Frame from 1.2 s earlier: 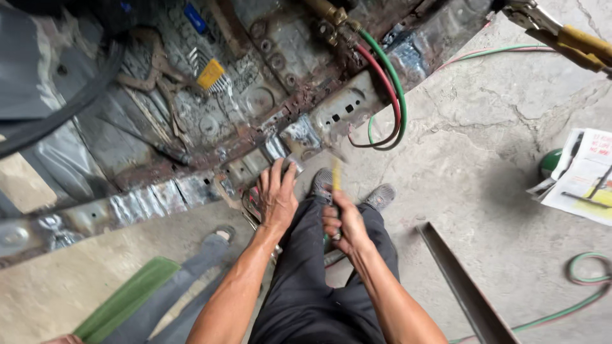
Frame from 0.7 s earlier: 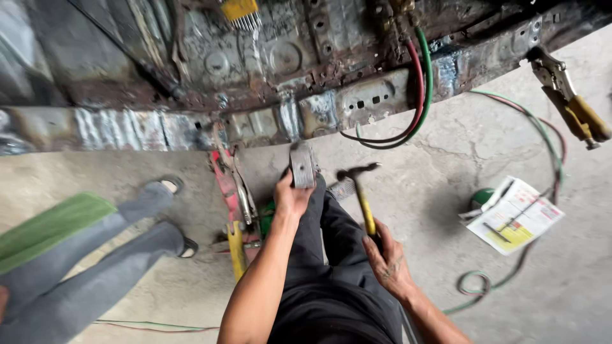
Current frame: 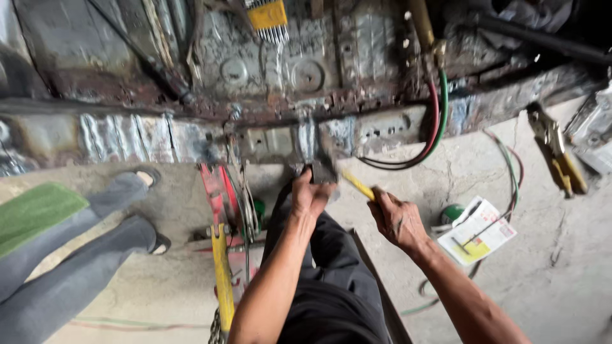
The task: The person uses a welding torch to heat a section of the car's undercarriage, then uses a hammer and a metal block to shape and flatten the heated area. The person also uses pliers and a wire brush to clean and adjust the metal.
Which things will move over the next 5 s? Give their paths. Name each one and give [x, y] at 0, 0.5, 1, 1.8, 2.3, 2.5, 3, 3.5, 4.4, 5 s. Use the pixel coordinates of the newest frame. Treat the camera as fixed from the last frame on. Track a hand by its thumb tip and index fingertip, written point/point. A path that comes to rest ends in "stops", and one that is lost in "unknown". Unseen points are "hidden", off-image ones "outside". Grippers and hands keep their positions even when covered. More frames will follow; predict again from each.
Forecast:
yellow-handled hammer: [361, 186] [380, 161] [384, 150] [391, 143] [373, 126] [371, 132] [360, 128] [357, 132] [385, 147] [404, 224]
metal block: [321, 170] [321, 177] [326, 172] [338, 167] [319, 165] [313, 162] [314, 168] [315, 169] [322, 180] [318, 205]
left hand: [311, 157]/[322, 151] [311, 166]/[322, 160] [313, 166]/[322, 158] [323, 161]/[331, 152] [302, 159]/[306, 146] [295, 158]/[301, 146] [298, 163]/[305, 150] [298, 167]/[304, 156] [306, 178]/[315, 168] [309, 200]/[313, 188]
right hand: [373, 198]/[376, 183] [394, 180]/[398, 171] [396, 173]/[402, 167] [403, 154]/[408, 148] [389, 139]/[395, 130] [384, 140]/[388, 128] [375, 141]/[384, 133] [363, 144]/[371, 133] [398, 157]/[404, 152] [409, 240]/[415, 240]

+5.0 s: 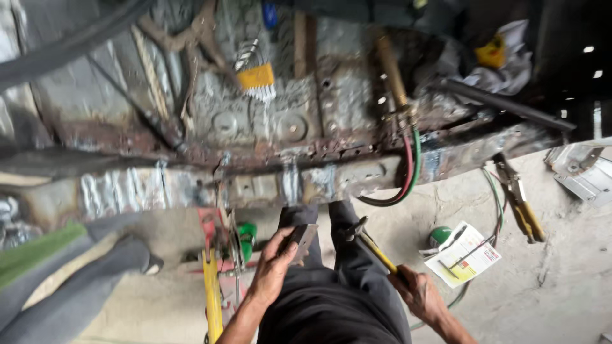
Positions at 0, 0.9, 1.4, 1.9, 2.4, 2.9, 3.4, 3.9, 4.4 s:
yellow-handled hammer: [384, 260] [435, 155] [450, 157] stops
metal block: [302, 244] [321, 74] stops
wooden wire brush: [303, 43] [303, 43] [270, 73] [229, 110] [315, 242] [327, 273] [285, 250] [280, 225] [277, 219]
hammer with long dark metal handle: [502, 103] [502, 103] [491, 103] [472, 113] [398, 225] [355, 287] [350, 311] [307, 321] [285, 306]
left hand: [294, 239]/[298, 227] outside unknown
right hand: [389, 275]/[396, 274] [431, 183]/[443, 167] [484, 105]/[491, 86] [473, 134]/[482, 145] [389, 237]/[387, 232] [336, 302]/[345, 283] [339, 318]/[335, 307] [307, 303]/[303, 307] [290, 292]/[281, 287]

